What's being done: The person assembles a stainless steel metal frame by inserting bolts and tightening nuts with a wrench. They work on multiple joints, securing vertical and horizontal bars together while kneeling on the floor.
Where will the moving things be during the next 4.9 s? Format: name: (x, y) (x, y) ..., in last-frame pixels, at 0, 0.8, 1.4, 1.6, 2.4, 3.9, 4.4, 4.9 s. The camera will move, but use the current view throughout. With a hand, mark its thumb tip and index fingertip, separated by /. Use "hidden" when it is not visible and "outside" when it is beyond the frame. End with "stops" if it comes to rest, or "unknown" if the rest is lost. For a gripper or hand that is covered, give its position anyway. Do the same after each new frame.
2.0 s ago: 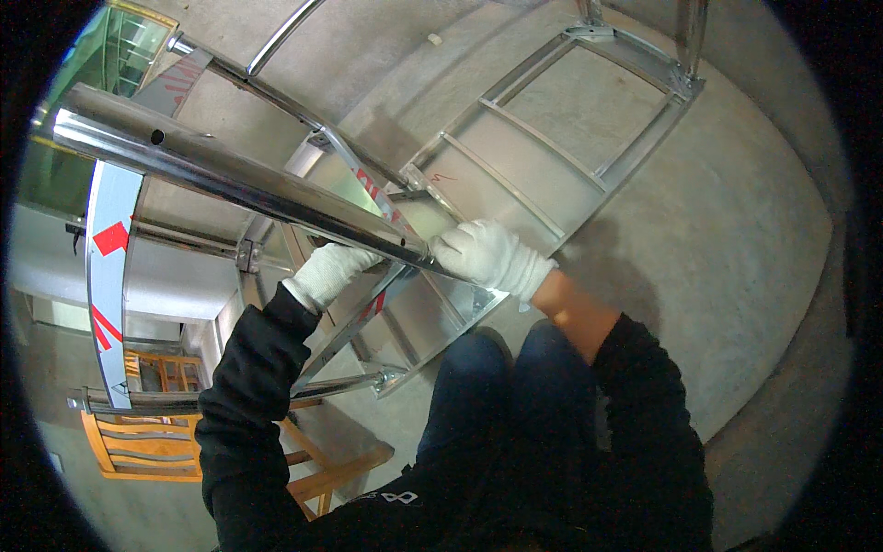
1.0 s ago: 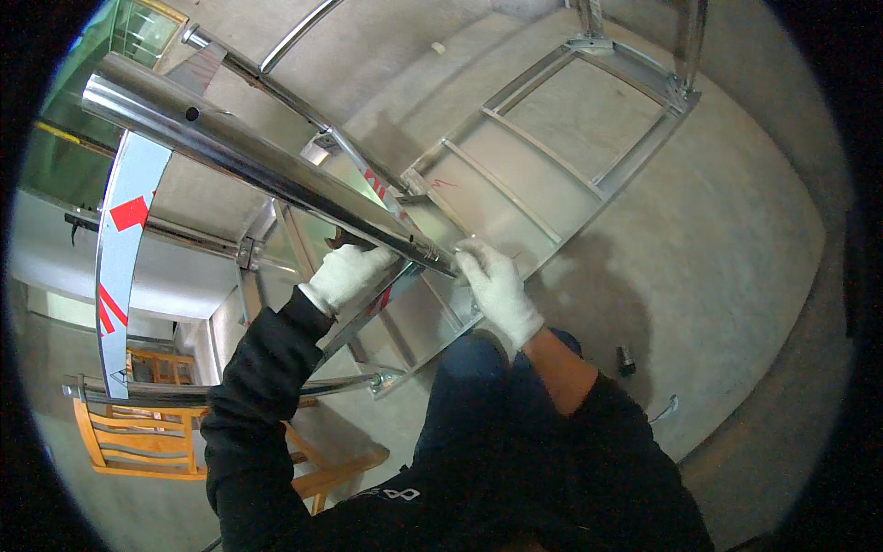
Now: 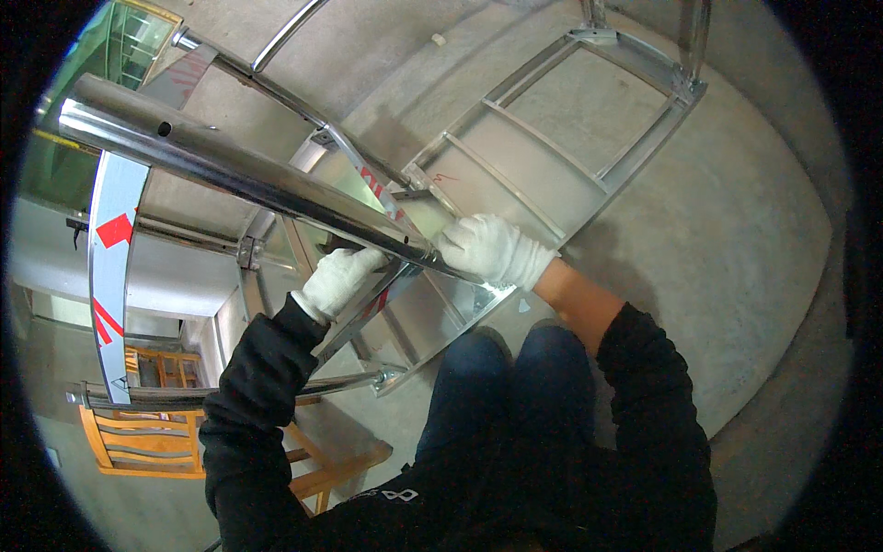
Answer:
dark open-end wrench: (339, 244) (329, 251) (329, 251) (332, 249) (348, 250) (356, 258) (370, 255) (362, 259)
right hand: (450, 255)/(443, 243) (448, 262)/(439, 252) (439, 262)/(439, 256) (437, 255)/(428, 264) (445, 264)/(445, 252) (434, 248)/(425, 253) (457, 265)/(453, 256) (447, 262)/(446, 250)

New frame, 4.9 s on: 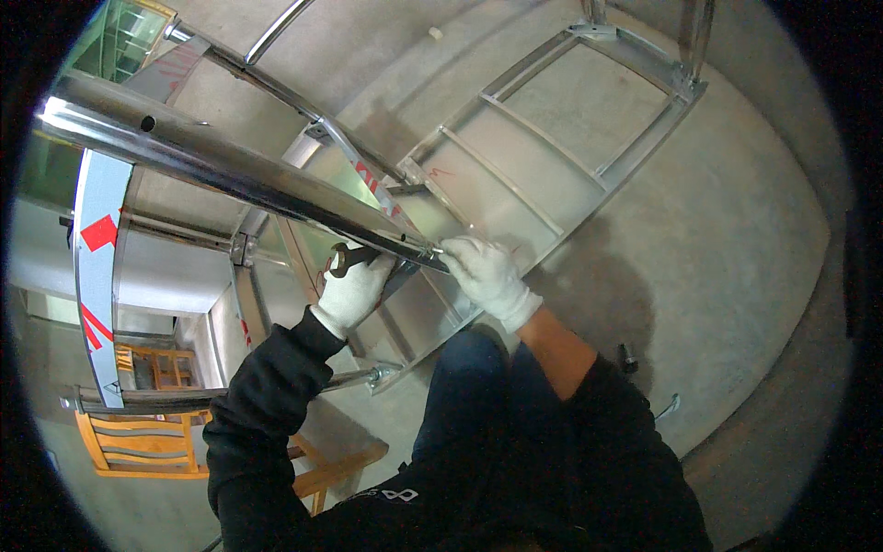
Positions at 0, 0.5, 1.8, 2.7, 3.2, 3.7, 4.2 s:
dark open-end wrench: (357, 255) (349, 261) (342, 266) (358, 257) (345, 241) (352, 180) (348, 186)
small silver hex key: (437, 250) (430, 254) hidden (459, 267) (442, 252) (449, 251) (440, 251)
left hand: (386, 267)/(391, 259) (379, 279)/(389, 259) (374, 286)/(383, 263) (385, 269)/(390, 257) (384, 260)/(387, 260) (390, 247)/(390, 233) (386, 250)/(388, 238)
right hand: (445, 260)/(443, 247) (450, 264)/(443, 253) (447, 258)/(441, 251) (461, 252)/(449, 253) (445, 261)/(450, 249) stops

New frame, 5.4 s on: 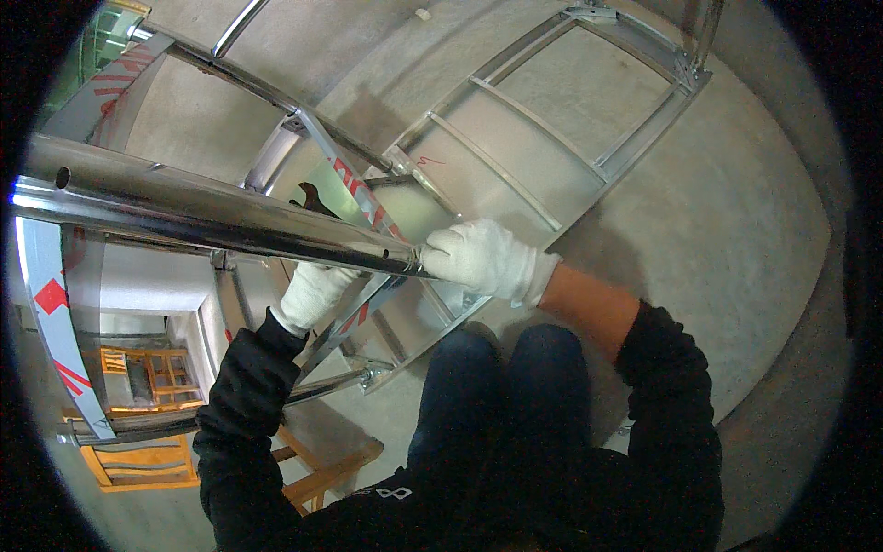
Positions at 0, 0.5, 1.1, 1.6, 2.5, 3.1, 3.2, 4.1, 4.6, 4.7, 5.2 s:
dark open-end wrench: (317, 206) (329, 181) (333, 178) (337, 175) (339, 175) hidden hidden (335, 180) stops
small silver hex key: hidden (412, 257) (440, 260) (430, 251) (446, 257) (458, 260) (449, 258) (436, 256) (429, 255) (427, 254) (446, 256)
left hand: (365, 261)/(367, 246) (375, 254)/(382, 241) (395, 282)/(386, 246) (397, 285)/(384, 246) (399, 283)/(385, 248) (401, 281)/(390, 243) (400, 281)/(390, 245) (399, 281)/(387, 253) stops
right hand: (438, 269)/(432, 258) (424, 254)/(411, 255) (447, 272)/(449, 259) (445, 265)/(438, 250) (429, 257)/(428, 262) (461, 265)/(455, 265) (456, 264)/(454, 257) (445, 266)/(440, 252) (438, 268)/(438, 260) (433, 263)/(434, 252) (425, 246)/(414, 253)

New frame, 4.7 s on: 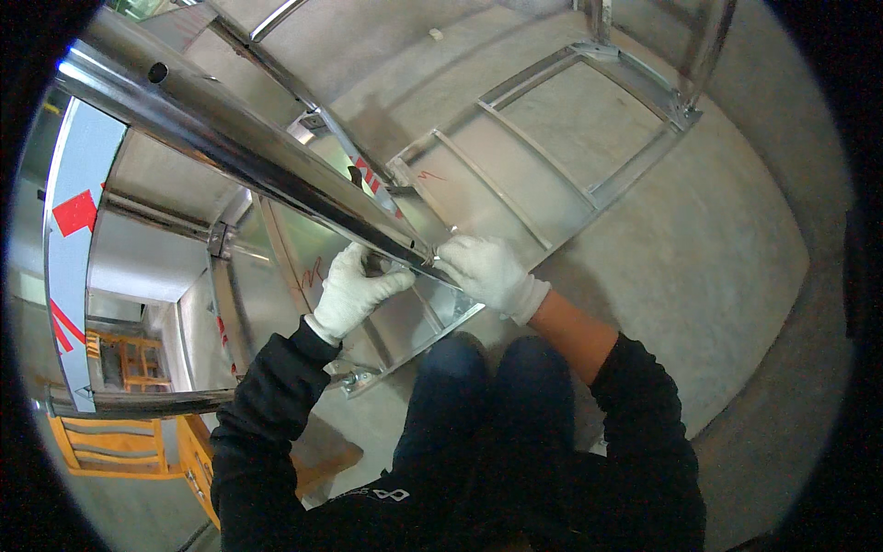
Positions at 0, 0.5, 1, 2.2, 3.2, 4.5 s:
small silver hex key: (435, 257) (453, 260) (471, 263) (432, 260) (484, 255) (434, 256)
left hand: (407, 279)/(397, 253) (410, 278)/(399, 254) (391, 251)/(394, 239) (386, 255)/(388, 241) (395, 250)/(402, 233) (398, 276)/(395, 250)
right hand: (440, 265)/(441, 255) (434, 248)/(424, 254) (475, 270)/(472, 264) (442, 274)/(440, 261) (482, 262)/(474, 255) (439, 266)/(441, 258)

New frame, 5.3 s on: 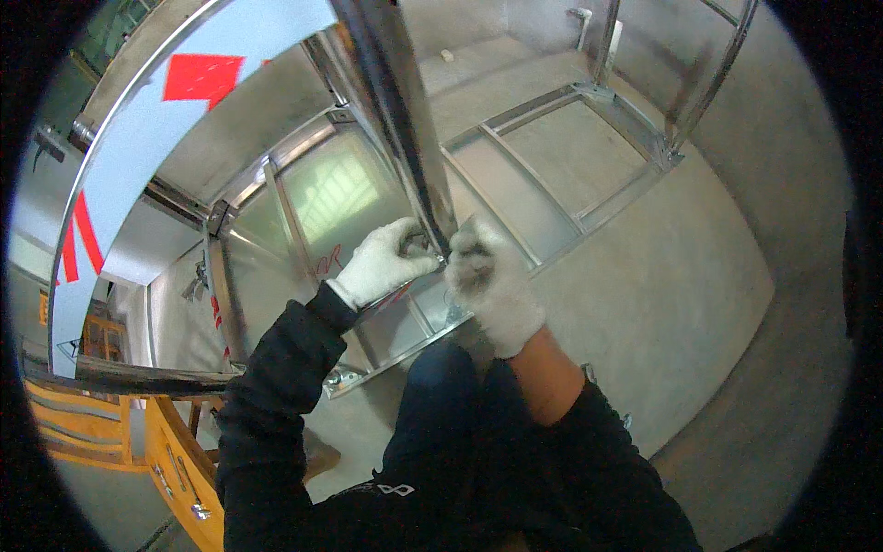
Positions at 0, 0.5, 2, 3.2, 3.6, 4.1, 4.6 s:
dark open-end wrench: hidden (478, 212) (400, 236) (360, 246) (358, 245) stops
small silver hex key: (486, 263) (503, 267) (512, 276) (460, 260) (448, 260) hidden hidden
left hand: (434, 262)/(427, 236) (436, 231)/(438, 212) (414, 246)/(423, 239) (391, 271)/(404, 255) (392, 272)/(403, 249) (394, 274)/(398, 259) (384, 270)/(385, 268)
right hand: (483, 228)/(459, 236) (503, 274)/(494, 268) (513, 280)/(501, 276) (465, 270)/(465, 258) (455, 270)/(455, 256) (457, 268)/(454, 261) (447, 262)/(440, 268)

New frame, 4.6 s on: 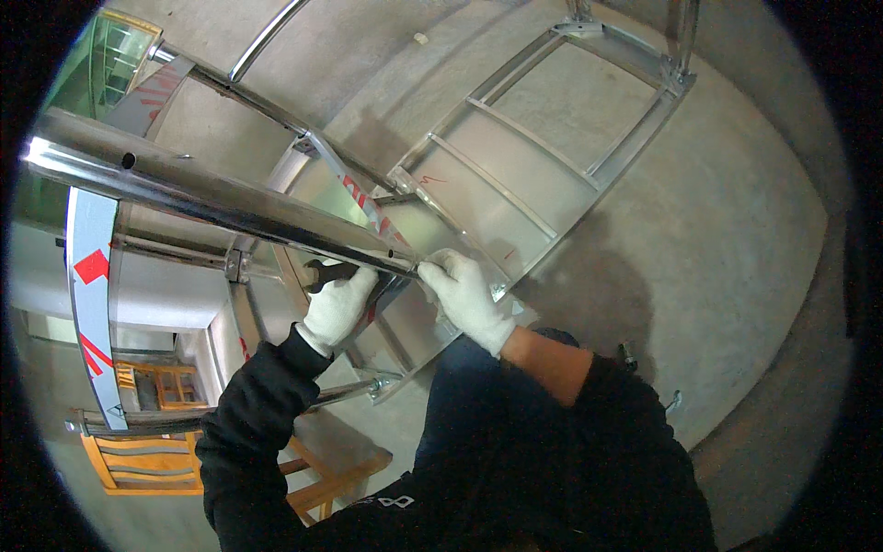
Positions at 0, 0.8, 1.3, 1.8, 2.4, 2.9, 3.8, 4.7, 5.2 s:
dark open-end wrench: (334, 272) (368, 247) (349, 276) stops
small silver hex key: hidden (443, 338) (431, 360) (419, 365) (404, 371) hidden hidden (442, 378) (524, 309)
left hand: (368, 286)/(371, 283) (364, 276)/(349, 274) (388, 361)/(403, 331) (388, 353)/(413, 341) (387, 369)/(397, 345) (430, 373)/(418, 363) (419, 382)/(409, 371) (396, 368)/(423, 347) (391, 394)/(397, 356)
right hand: (421, 267)/(419, 274) (455, 345)/(429, 324) (431, 348)/(409, 317) (398, 384)/(396, 337) (465, 346)/(395, 287) (444, 374)/(365, 328) (400, 421)/(416, 391) (460, 387)/(465, 369) (522, 303)/(514, 306)

